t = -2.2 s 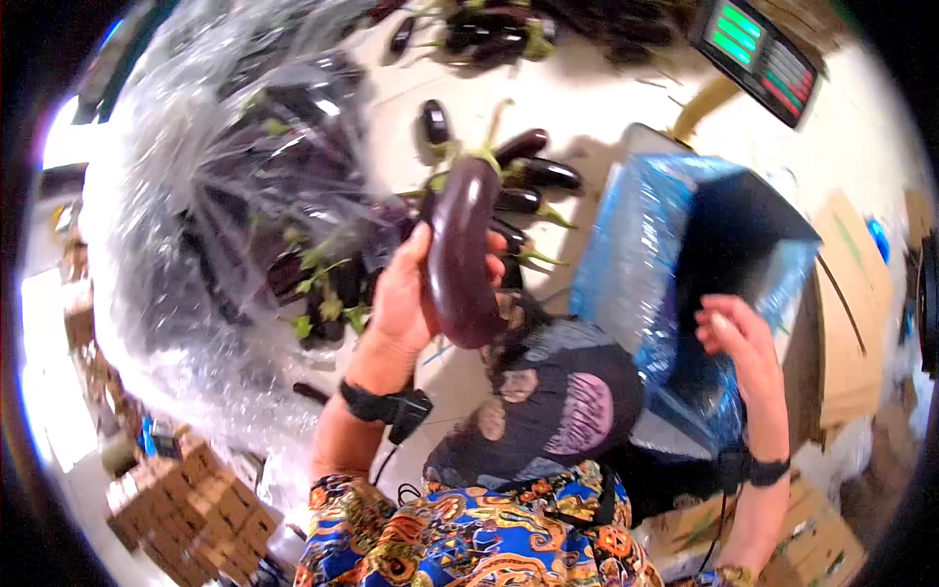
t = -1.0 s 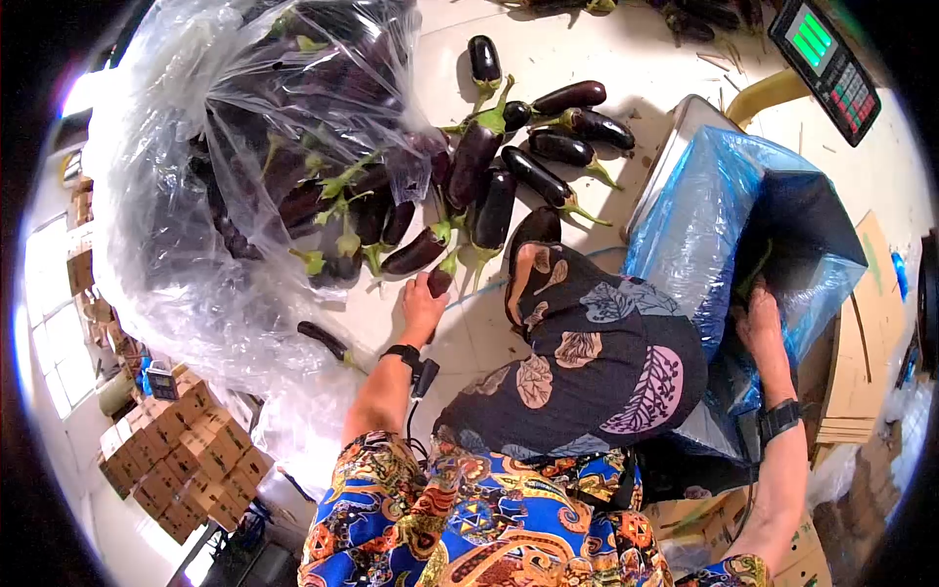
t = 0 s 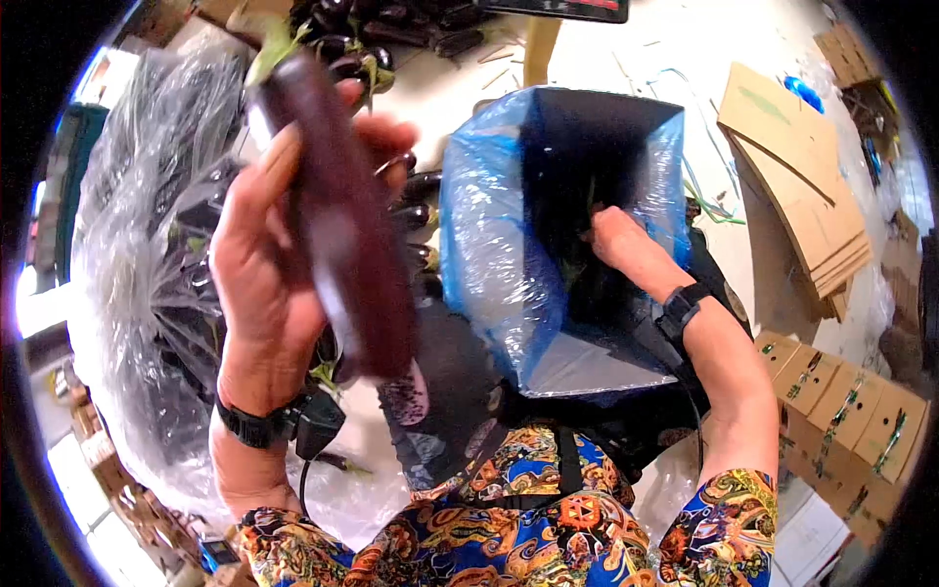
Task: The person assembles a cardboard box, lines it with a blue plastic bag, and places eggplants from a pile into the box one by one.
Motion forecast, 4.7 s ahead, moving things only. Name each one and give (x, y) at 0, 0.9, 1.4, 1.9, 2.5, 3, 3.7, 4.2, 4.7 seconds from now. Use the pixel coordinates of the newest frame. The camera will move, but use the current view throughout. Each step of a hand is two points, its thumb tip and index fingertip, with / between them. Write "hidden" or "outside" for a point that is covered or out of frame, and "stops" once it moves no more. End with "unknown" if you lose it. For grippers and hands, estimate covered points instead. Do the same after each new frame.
long reddish-purple eggplant: (337, 220) (574, 280) (650, 268) (546, 217) (336, 223) (293, 259) (276, 319) (297, 332) (304, 337)
left hand: (288, 138)/(359, 96) (568, 254)/(579, 239) (616, 202)/(635, 190) (495, 151)/(505, 126) (302, 212)/(323, 202) (259, 237)/(293, 204) (258, 306)/(281, 278) (284, 319)/(296, 293) (297, 321)/(302, 300)
right hand: (595, 236)/(602, 232) (598, 231)/(594, 227) (682, 331)/(644, 293) (638, 374)/(619, 323) (578, 315)/(569, 289) (564, 308)/(555, 285) (555, 326)/(551, 304) (558, 326)/(556, 306) (566, 326)/(562, 305)

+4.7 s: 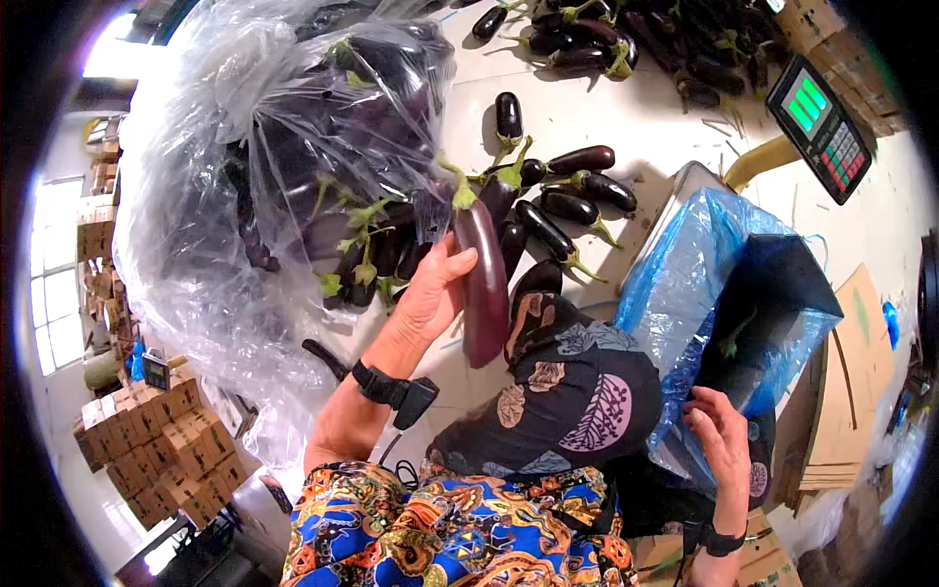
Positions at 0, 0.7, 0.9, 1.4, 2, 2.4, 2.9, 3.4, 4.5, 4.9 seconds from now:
long reddish-purple eggplant: (481, 279) (516, 288) (516, 288) (516, 288) (580, 195) hidden hidden hidden hidden hidden
slender reddish-purple eggplant: hidden hidden hidden hidden hidden (434, 219) (474, 255) (510, 208) hidden hidden
large purple eggplant with scarred tip: hidden hidden hidden hidden (452, 187) (452, 187) (452, 187) (452, 187) (447, 185) (488, 201)
left hand: (470, 252)/(477, 229) (497, 276)/(490, 257) (471, 291)/(465, 277) (504, 301)/(485, 275) (530, 240)/(548, 224) (446, 237)/(438, 232) (474, 250)/(477, 244) (487, 198)/(514, 203) (461, 193)/(461, 185) (474, 226)/(481, 179)
right hand: (695, 414)/(696, 393) (682, 413)/(686, 396) (683, 414)/(687, 397) (686, 411)/(691, 394) (692, 410)/(695, 390) (695, 409)/(696, 392) (690, 402)/(694, 386) (691, 403)/(694, 387) (696, 397)/(699, 382) (699, 392)/(700, 375)

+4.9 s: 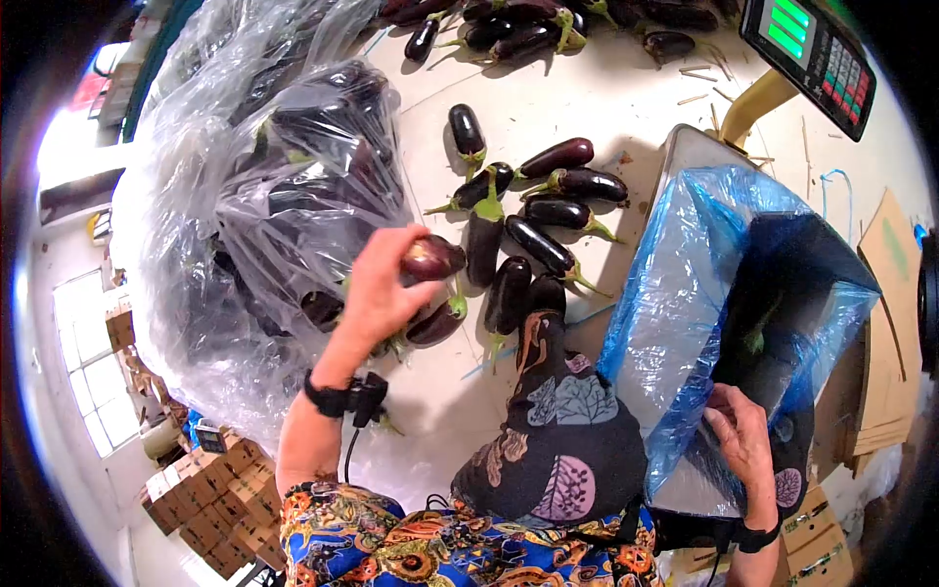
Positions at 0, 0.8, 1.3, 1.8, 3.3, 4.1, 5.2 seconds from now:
large purple eggplant with scarred tip: (430, 260) (423, 314) (459, 313) (474, 289) (525, 338) (608, 328) (773, 419)
left hand: (430, 283)/(422, 234) (402, 367)/(362, 283) (398, 319)/(407, 284) (428, 311)/(430, 274) (472, 414)/(423, 304) (479, 325)/(558, 288) (682, 507)/(736, 427)
right hand: (712, 413)/(715, 391) (719, 432)/(724, 408) (720, 435)/(727, 410) (721, 431)/(725, 407) (667, 305)/(629, 224) (735, 218)/(696, 241) (865, 354)/(835, 329)

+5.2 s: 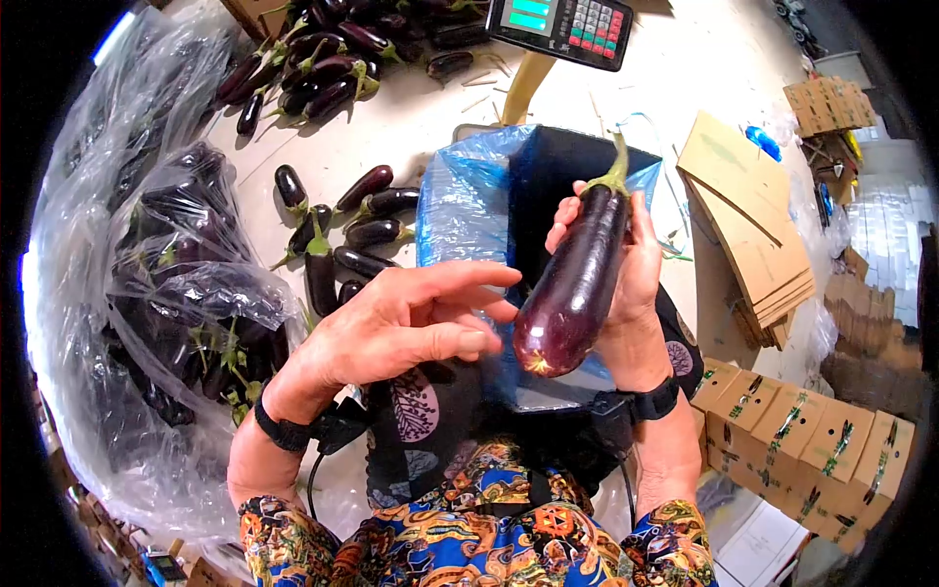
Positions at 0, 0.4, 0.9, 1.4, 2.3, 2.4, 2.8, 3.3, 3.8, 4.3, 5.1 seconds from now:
large purple eggplant with scarred tip: (575, 279) (483, 214) (562, 307) (573, 284) hidden hidden hidden hidden hidden hidden hidden
glossy curved dark eggplant: hidden hidden hidden hidden (259, 324) (270, 333) (238, 369) (335, 313) (572, 295) (557, 311) (540, 299)
left hand: (483, 343)/(507, 275) (496, 312)/(468, 207) (342, 289)/(349, 278) (333, 363)/(328, 355) (274, 332)/(259, 313) (283, 342)/(268, 320) (239, 402)/(230, 347) (312, 385)/(298, 257) (347, 301)/(347, 261) (368, 318)/(373, 307) (372, 327)/(375, 318)
right hand: (640, 191)/(584, 183) (563, 110)/(514, 119) (566, 233)/(575, 239) (549, 255)/(565, 239) (563, 261)/(573, 233) (563, 263)/(574, 237) (549, 266)/(553, 240) (451, 265)/(420, 235) (580, 229)/(592, 243) (548, 274)/(571, 268) (526, 310)/(553, 295)

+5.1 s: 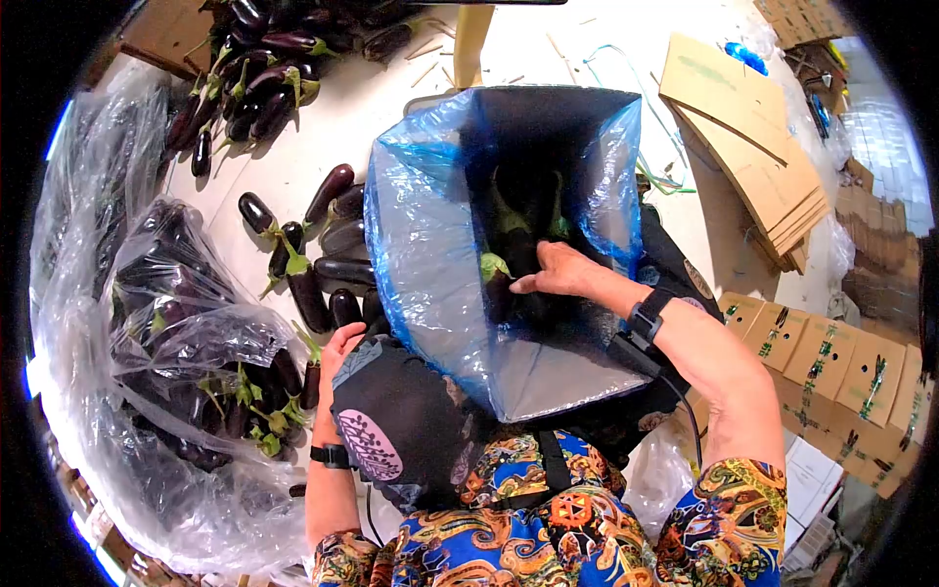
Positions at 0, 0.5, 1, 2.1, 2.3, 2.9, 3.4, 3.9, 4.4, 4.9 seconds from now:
thick dark eggplant with long green stem: (308, 298) (308, 298) (308, 298) (535, 202) (502, 214) (499, 224) (491, 208) stops
plump dark eggplant: (345, 308) (345, 308) (345, 308) (345, 308) (345, 308) (343, 316) (302, 262) (566, 197) (537, 184) (546, 193)
left hand: (360, 338)/(363, 326) (383, 346)/(379, 326) (337, 354)/(329, 347) (413, 218)/(426, 133) (317, 267)/(309, 239) (351, 335)/(332, 322) (234, 291)/(319, 263) (372, 242)/(388, 220) (356, 325)/(361, 316) (372, 346)/(377, 338)
right hand: (513, 288)/(542, 263) (507, 282)/(541, 270) (516, 300)/(542, 263) (555, 175)/(521, 172) (494, 199)/(509, 168) (489, 209)/(486, 175) (482, 180)/(476, 159) (547, 181)/(565, 161) (516, 181)/(561, 142) (527, 178)/(550, 136)

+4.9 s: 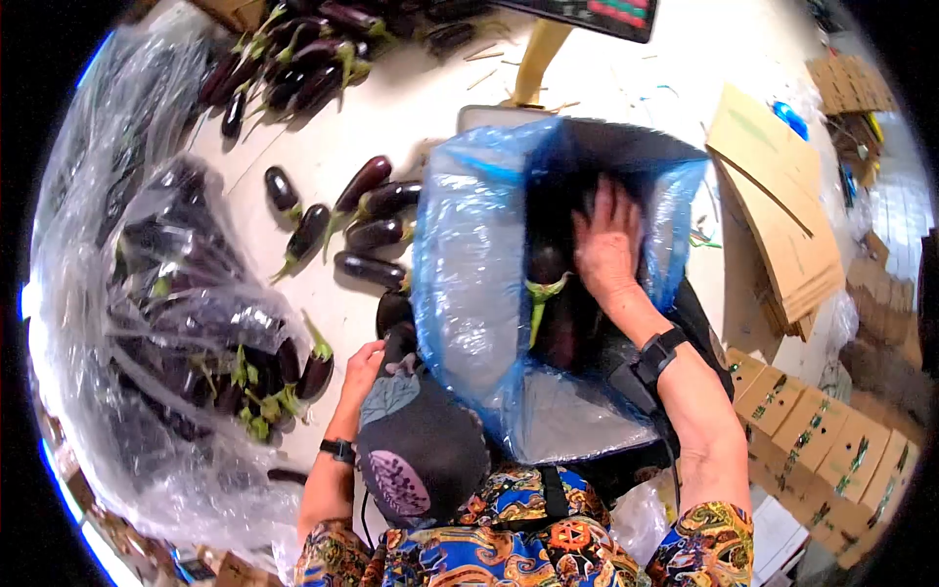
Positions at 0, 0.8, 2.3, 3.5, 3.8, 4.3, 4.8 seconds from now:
plump dark eggplant: (594, 235) (603, 212) (603, 212) (603, 212) (603, 212) (603, 212) hidden
dark purple eggplant with long stem: (314, 376) (318, 372) (603, 310) stops
glossy black eggplant: (370, 270) (370, 270) (370, 270) (370, 270) (370, 270) (359, 293) (356, 345)
left hand: (384, 351)/(389, 342) (332, 374)/(310, 355) (622, 317)/(584, 272) (352, 368)/(351, 363) (365, 316)/(360, 293) (360, 272)/(352, 258) (353, 337)/(336, 324)
right hand: (579, 216)/(611, 179) (608, 215)/(613, 183) (660, 269)/(677, 234) (645, 252)/(640, 239) (627, 252)/(623, 242) (632, 262)/(628, 252) (622, 279)/(617, 268)

